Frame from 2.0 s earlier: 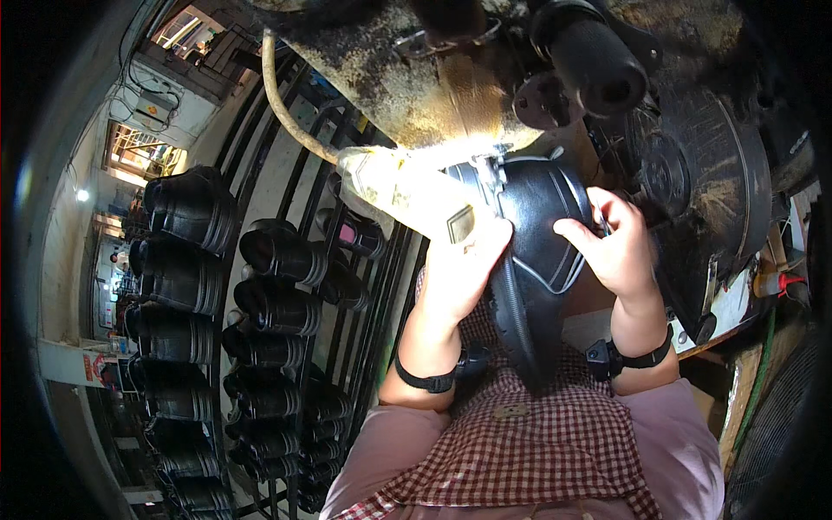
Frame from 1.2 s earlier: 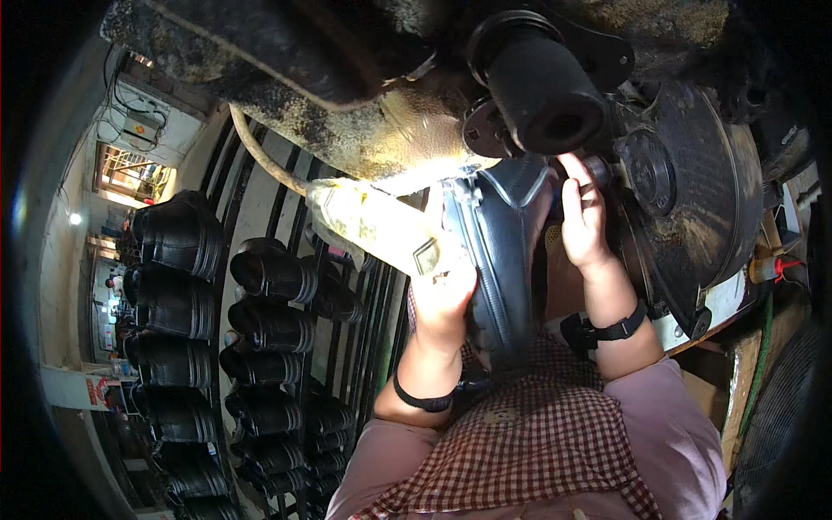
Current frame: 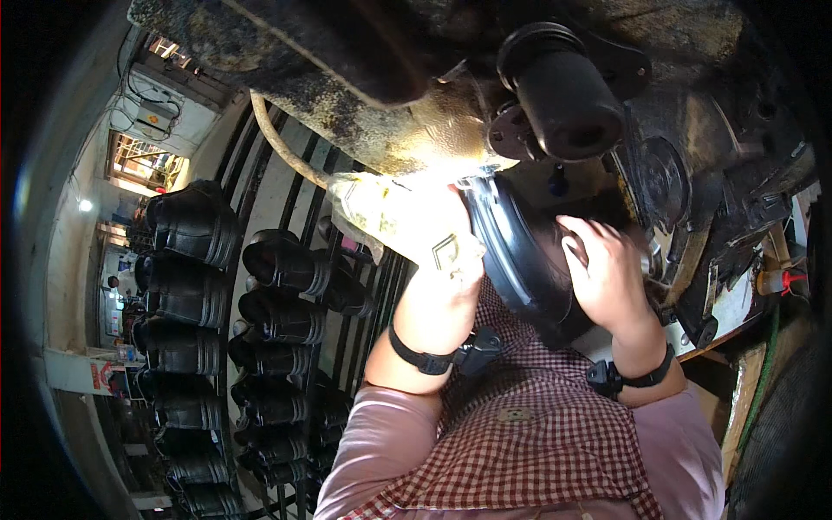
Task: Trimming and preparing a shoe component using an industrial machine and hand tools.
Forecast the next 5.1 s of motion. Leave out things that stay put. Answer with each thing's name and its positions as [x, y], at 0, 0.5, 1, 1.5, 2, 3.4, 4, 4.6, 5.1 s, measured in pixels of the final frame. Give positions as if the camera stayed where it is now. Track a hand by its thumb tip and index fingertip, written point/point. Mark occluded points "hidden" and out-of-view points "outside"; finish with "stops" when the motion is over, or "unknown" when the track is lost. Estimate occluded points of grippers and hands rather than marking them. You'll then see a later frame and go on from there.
black leather shoe: [526, 260] [538, 271] [529, 268] [512, 229] [440, 248] [343, 379] stops
black leather shoe: [345, 294] [345, 294] [345, 294] [345, 294] [345, 294] hidden [403, 320] [468, 253] [514, 229]
blue thread snips: hidden hidden [621, 245] [590, 268] [553, 273] [532, 312] [473, 308] [519, 288] [577, 262]
left hand: [445, 181]/[480, 169] [510, 278]/[461, 213] [474, 257]/[464, 216] [449, 201]/[449, 177] [406, 277]/[379, 230] [381, 362]/[388, 351] [453, 347]/[436, 354] [411, 288]/[392, 244] [466, 228]/[459, 211]
right hand: [569, 243]/[569, 223] [578, 247]/[564, 217] [606, 232]/[566, 212] [622, 227]/[591, 193] [545, 285]/[552, 272] [522, 322]/[509, 294] [459, 322]/[477, 323] [580, 190]/[573, 206] [529, 275]/[534, 244]

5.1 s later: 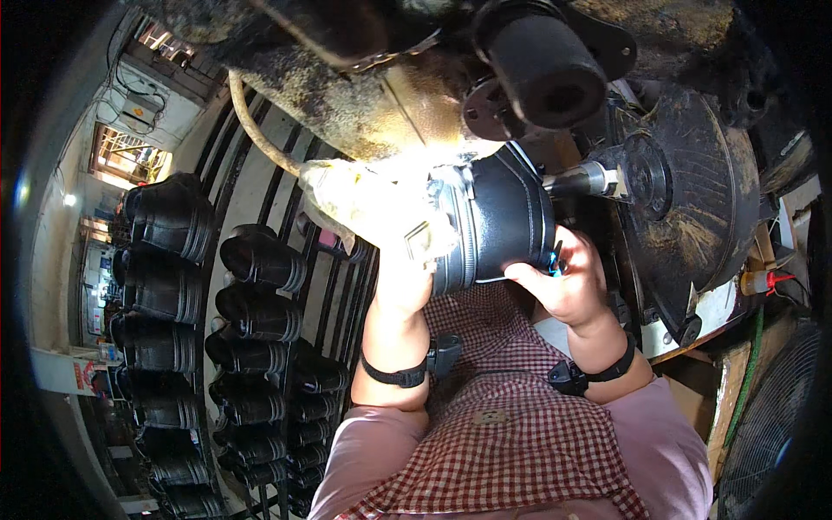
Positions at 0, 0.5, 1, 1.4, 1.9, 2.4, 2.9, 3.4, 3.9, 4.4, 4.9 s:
black leather shoe: [491, 221] [495, 207] [495, 244] [491, 267] [493, 247] [489, 232] [488, 211] [512, 285] [517, 290] [494, 248] [492, 223]
blue thread snips: [556, 257] [572, 227] [575, 221] [576, 219] hidden hidden hidden hidden [597, 306] [576, 310] [606, 273]
left hand: [442, 221]/[435, 204] [405, 218]/[420, 193] [461, 254]/[454, 221] [493, 360]/[441, 268] [467, 269]/[451, 219] [462, 255]/[440, 191] [415, 178]/[449, 154] [439, 215]/[440, 179] [487, 328]/[451, 238] [449, 237]/[428, 195] [425, 182]/[417, 153]
right hand: [507, 271]/[512, 239] [524, 229]/[536, 216] [528, 214]/[553, 218] [538, 211]/[547, 213] [555, 191]/[545, 159] [531, 190]/[515, 153] [532, 189]/[525, 173] [542, 261]/[533, 215] [570, 260]/[534, 224] [568, 271]/[538, 228] [615, 259]/[593, 239]

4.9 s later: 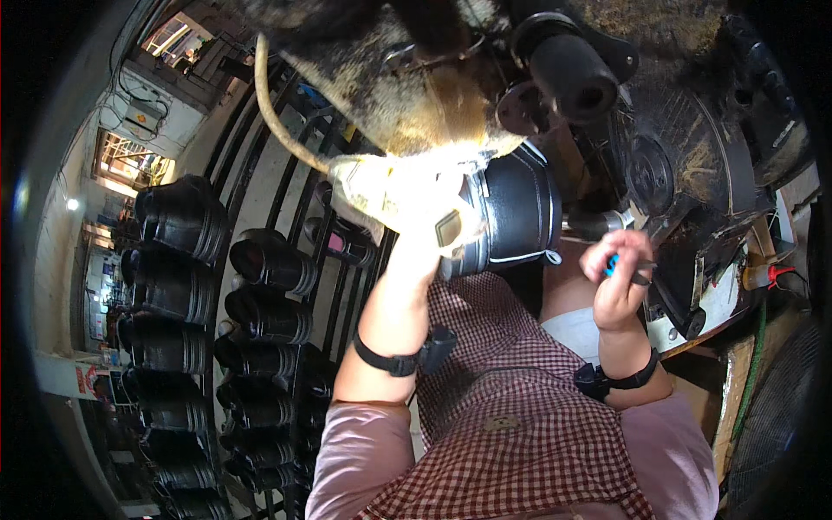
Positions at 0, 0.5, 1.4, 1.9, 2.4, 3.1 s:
black leather shoe: [504, 214] [385, 265] [329, 353] [325, 346] stops
black leather shoe: hidden [335, 247] [335, 247] [326, 244] [426, 271] [491, 215]
blue thread snips: [611, 265] [503, 285] [475, 309] [473, 284] [489, 273] [574, 225]
left hand: [437, 181]/[428, 154] [412, 287]/[359, 255] [343, 359]/[361, 335] [359, 249]/[342, 246] [457, 325]/[444, 321] [432, 215]/[406, 173]
right hand: [619, 251]/[597, 233] [476, 284]/[489, 277] [477, 316]/[463, 295] [462, 293]/[454, 274] [465, 296]/[486, 290] [558, 209]/[544, 212]

